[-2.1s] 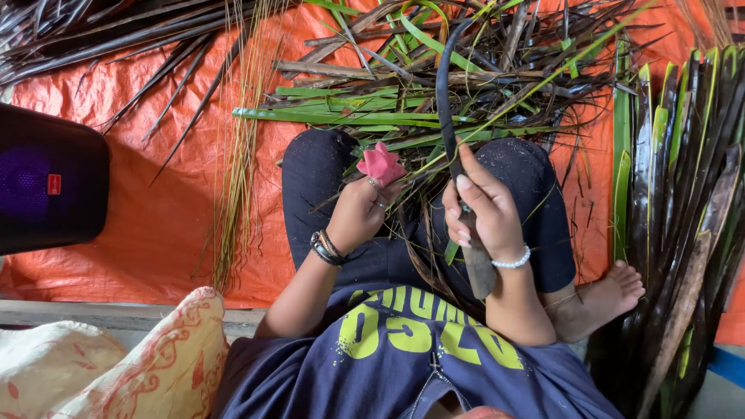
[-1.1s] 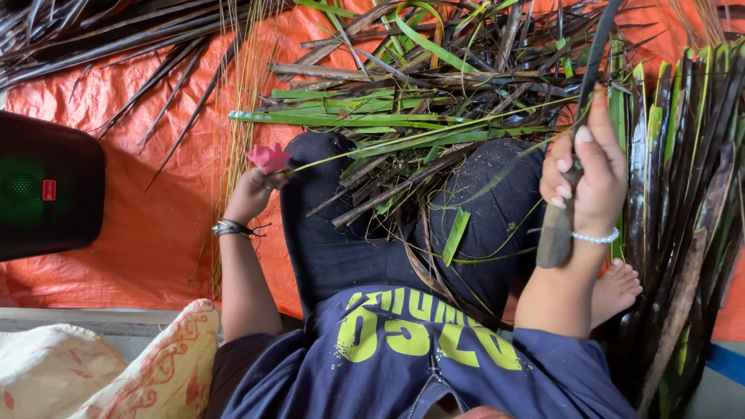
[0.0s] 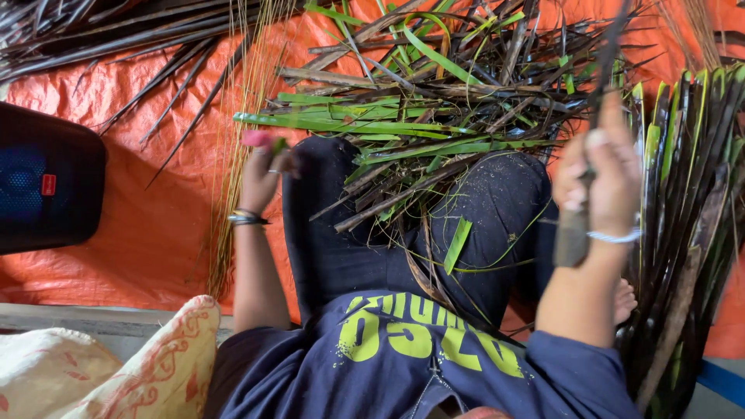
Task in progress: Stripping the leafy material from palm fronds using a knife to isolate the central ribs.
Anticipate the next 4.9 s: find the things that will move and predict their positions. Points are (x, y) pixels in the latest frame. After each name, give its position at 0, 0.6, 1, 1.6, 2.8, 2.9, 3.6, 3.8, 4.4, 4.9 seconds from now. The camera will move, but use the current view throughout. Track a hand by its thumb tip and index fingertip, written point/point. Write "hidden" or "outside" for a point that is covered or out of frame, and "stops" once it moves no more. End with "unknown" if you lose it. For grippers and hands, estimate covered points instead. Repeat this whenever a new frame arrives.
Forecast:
curved dark knife: (595, 116) (432, 170) (423, 180) (415, 185) (437, 175) (435, 180) (421, 185) (461, 159) (443, 167) (507, 135)
long thin palm leaf rib: (431, 105) (487, 80) (534, 92) (568, 110) (534, 105) (534, 104) (522, 103) (508, 104) (493, 102) (504, 115)
left hand: (289, 151)/(291, 146) (402, 167)/(410, 168) (419, 186)/(423, 169) (412, 181)/(416, 196) (395, 191)/(408, 200) (394, 189)/(407, 199) (387, 194)/(387, 211) (388, 196)/(389, 214) (383, 195)/(382, 216) (385, 217)/(391, 222)
right hand: (591, 137)/(613, 86) (445, 196)/(436, 153) (440, 206)/(426, 163) (438, 215)/(419, 170) (454, 202)/(439, 156) (452, 205)/(433, 159) (444, 207)/(420, 169) (475, 184)/(459, 141) (460, 186)/(440, 146) (516, 153)/(508, 106)

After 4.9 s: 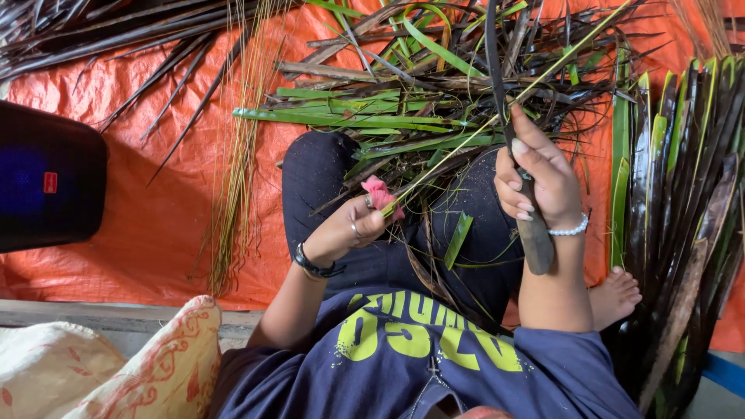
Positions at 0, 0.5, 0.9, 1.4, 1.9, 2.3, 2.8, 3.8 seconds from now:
curved dark knife: (509, 130) (485, 144) (413, 201) (415, 206) (484, 154) (514, 134) (512, 128) (650, 124)
long thin palm leaf rib: (506, 109) (508, 108) (516, 103) (518, 103) (510, 106) (500, 119) (510, 109) (434, 108)
left hand: (385, 215)/(391, 220) (389, 201)/(392, 216) (394, 191)/(399, 209) (389, 196)/(391, 214) (378, 203)/(374, 225) (372, 205)/(369, 226) (376, 205)/(368, 224) (318, 202)/(330, 195)
right hand: (519, 149)/(510, 100) (498, 166)/(478, 117) (437, 214)/(408, 183) (444, 219)/(408, 188) (500, 172)/(476, 123) (528, 158)/(511, 106) (525, 147)/(507, 98) (659, 98)/(647, 134)

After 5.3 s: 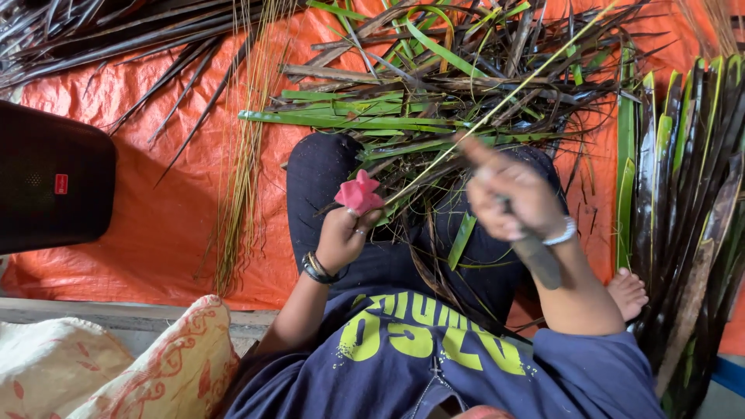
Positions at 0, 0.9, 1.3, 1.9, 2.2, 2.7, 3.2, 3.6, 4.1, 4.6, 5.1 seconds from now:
curved dark knife: (483, 175) (580, 120) (583, 133) (457, 191) (490, 181) (517, 157) (425, 206) (496, 158) (480, 170) (480, 155) (455, 174)
long thin palm leaf rib: (495, 111) (503, 146) (540, 130) (525, 113) (535, 116) (518, 106) (519, 120) (515, 116) (511, 119) (507, 120) (501, 121)
left hand: (380, 213)/(381, 214) (352, 240)/(359, 230) (407, 230)/(406, 181) (438, 188)/(451, 190) (438, 192)/(450, 183) (403, 208)/(417, 210) (413, 202)/(420, 194) (394, 203)/(405, 196) (383, 203)/(391, 192) (382, 203)/(390, 193) (374, 205)/(380, 194)
right hand: (486, 173)/(460, 137) (586, 132)/(571, 69) (594, 150)/(564, 86) (481, 206)/(443, 169) (503, 188)/(472, 149) (529, 176)/(502, 123) (446, 218)/(417, 182) (512, 177)/(488, 128) (494, 186)/(468, 139) (497, 180)/(481, 134) (472, 194)/(449, 146)

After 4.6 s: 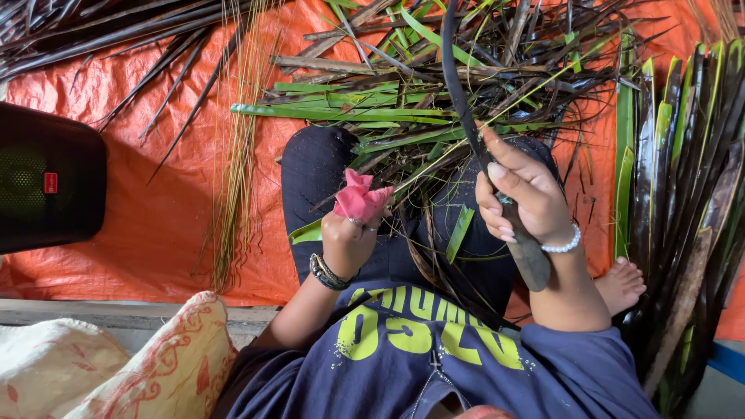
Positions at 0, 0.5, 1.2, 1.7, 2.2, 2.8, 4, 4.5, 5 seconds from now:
curved dark knife: (478, 147) (453, 166) (476, 141) (448, 165) (424, 186) (485, 141) (457, 154) (423, 192) (443, 164)
long thin palm leaf rib: (506, 111) (500, 111) (499, 101) (499, 117) (500, 103) (496, 107) (479, 110) (479, 107) (460, 123)
left hand: (379, 197)/(387, 187) (370, 199)/(376, 187) (371, 203)/(376, 192) (370, 199)/(373, 192) (366, 200)/(370, 190) (363, 206)/(363, 193) (393, 211)/(386, 218) (388, 223)/(381, 221) (397, 209)/(414, 208)
right hand: (496, 172)/(479, 125) (471, 187)/(447, 138) (491, 162)/(469, 114) (468, 187)/(443, 138) (448, 205)/(418, 163) (499, 160)/(475, 110) (483, 178)/(453, 140) (452, 206)/(416, 179) (472, 184)/(437, 151)

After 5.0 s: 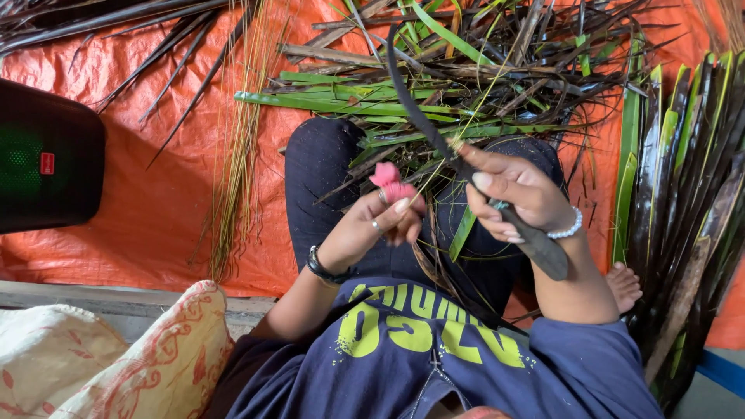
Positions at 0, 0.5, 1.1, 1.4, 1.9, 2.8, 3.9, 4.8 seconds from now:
curved dark knife: (454, 161) (444, 179) (432, 194) (444, 177) (444, 183) (445, 187) (429, 191) (442, 178)
long thin palm leaf rib: (471, 121) (467, 129) (473, 123) (471, 122) (466, 132) (462, 135) (445, 137) (458, 139)
left hand: (404, 205)/(421, 205) (411, 196)/(417, 212) (413, 200)/(418, 212) (413, 198)/(420, 204) (410, 202)/(415, 210) (407, 203)/(411, 206) (393, 204)/(399, 222) (390, 220)/(392, 228)
right hand: (482, 182)/(448, 147) (476, 198)/(439, 159) (462, 216)/(425, 176) (469, 194)/(443, 156) (470, 202)/(440, 167) (476, 205)/(437, 165) (466, 211)/(423, 175) (466, 194)/(433, 159)

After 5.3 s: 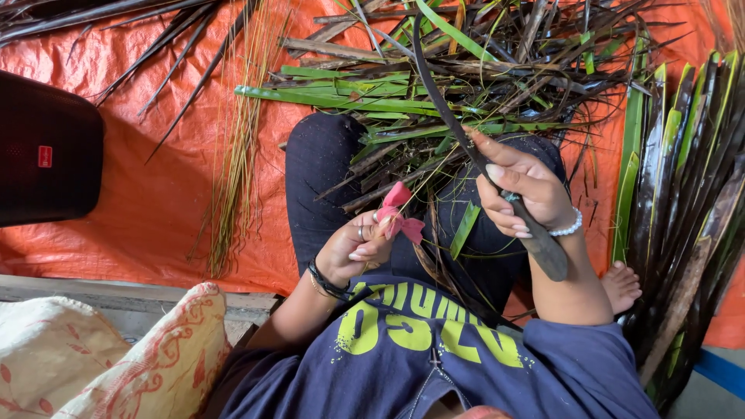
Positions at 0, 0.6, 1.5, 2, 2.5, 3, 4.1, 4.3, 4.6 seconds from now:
curved dark knife: (471, 149) (451, 178) (446, 184) (496, 159) (450, 174) (442, 189) (441, 190) (451, 176) (470, 161)
long thin palm leaf rib: (454, 154) (468, 143) (461, 142) (474, 155) (471, 147) (468, 140) (463, 142) (458, 154) (454, 161)
left hand: (386, 228)/(388, 233) (426, 188)/(433, 187) (424, 198)/(426, 211) (418, 205)/(427, 207) (421, 206)/(429, 205) (418, 206)/(425, 218) (411, 212)/(415, 229) (408, 213)/(411, 231) (406, 219)/(410, 234)
right hand: (493, 173)/(469, 130) (482, 202)/(447, 163) (477, 206)/(440, 173) (517, 184)/(489, 136) (480, 199)/(448, 159) (472, 211)/(436, 178) (471, 210)/(435, 178) (483, 200)/(451, 163) (496, 187)/(467, 145)

